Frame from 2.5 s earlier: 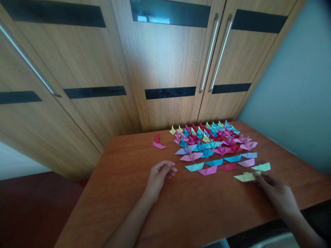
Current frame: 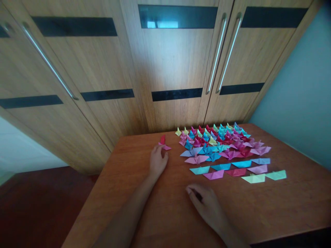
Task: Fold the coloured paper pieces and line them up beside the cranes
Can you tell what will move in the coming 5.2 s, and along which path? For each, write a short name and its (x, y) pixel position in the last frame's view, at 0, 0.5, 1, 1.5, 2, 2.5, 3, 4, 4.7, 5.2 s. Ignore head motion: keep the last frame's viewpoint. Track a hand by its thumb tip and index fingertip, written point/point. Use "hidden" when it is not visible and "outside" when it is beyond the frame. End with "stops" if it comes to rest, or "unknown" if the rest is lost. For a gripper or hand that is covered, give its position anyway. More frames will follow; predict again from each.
pink paper boat: (165, 147) (167, 150) (163, 152) (158, 155) (197, 183) (196, 183) (215, 183) (231, 182) stops
red paper boat: (162, 140) (162, 140) (162, 148) stops
left hand: (167, 154)/(167, 147) (169, 152)/(166, 146) (159, 158)/(157, 152) (157, 156)/(158, 155) (196, 183)/(193, 184) (193, 181)/(195, 182) (193, 183)/(198, 188) (174, 171)/(176, 172) stops
right hand: (189, 190)/(185, 193) (191, 190)/(186, 194) (190, 191)/(186, 193) (191, 189)/(187, 193) (196, 183)/(195, 181) (200, 182)/(195, 181) (223, 183)/(220, 187) (239, 181)/(240, 174) (238, 180)/(240, 174) (237, 179)/(238, 173)

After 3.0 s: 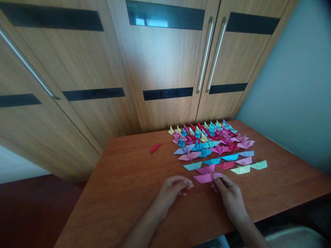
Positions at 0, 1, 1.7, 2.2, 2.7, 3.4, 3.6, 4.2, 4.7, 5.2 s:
pink paper boat: (207, 178) (222, 175) stops
red paper boat: (156, 147) (156, 147) (156, 147) (156, 147) (156, 146) (155, 146) (150, 148) (153, 158) (186, 184) (186, 186)
left hand: (187, 179)/(191, 183) (169, 170)/(170, 170) (169, 170)/(171, 171) (169, 170)/(171, 171) (156, 154)/(157, 148) (157, 147)/(155, 147) (152, 150)/(149, 149) (153, 159)/(155, 157) (189, 183)/(188, 180) (187, 185)/(187, 189)
right hand: (214, 176)/(212, 181) (228, 174)/(230, 167) (228, 173)/(230, 168) (227, 172)/(228, 166) (185, 188)/(178, 181) (186, 186)/(179, 180) (186, 186)/(179, 181) (186, 183)/(181, 181) (189, 179)/(188, 185) (188, 182)/(188, 188)

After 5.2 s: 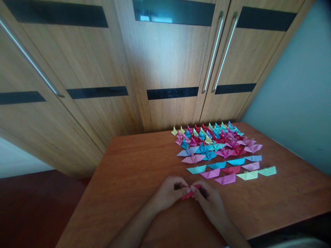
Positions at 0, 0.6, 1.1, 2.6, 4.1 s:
red paper boat: (191, 192) (192, 191) (192, 189) (201, 183) (206, 185)
left hand: (192, 190)/(191, 194) (191, 189)/(189, 193) (191, 187)/(188, 193) (186, 182)/(186, 187) (187, 182)/(186, 186)
right hand: (192, 187)/(192, 193) (194, 187)/(193, 192) (196, 185)/(196, 193) (210, 180)/(211, 190) (210, 183)/(217, 188)

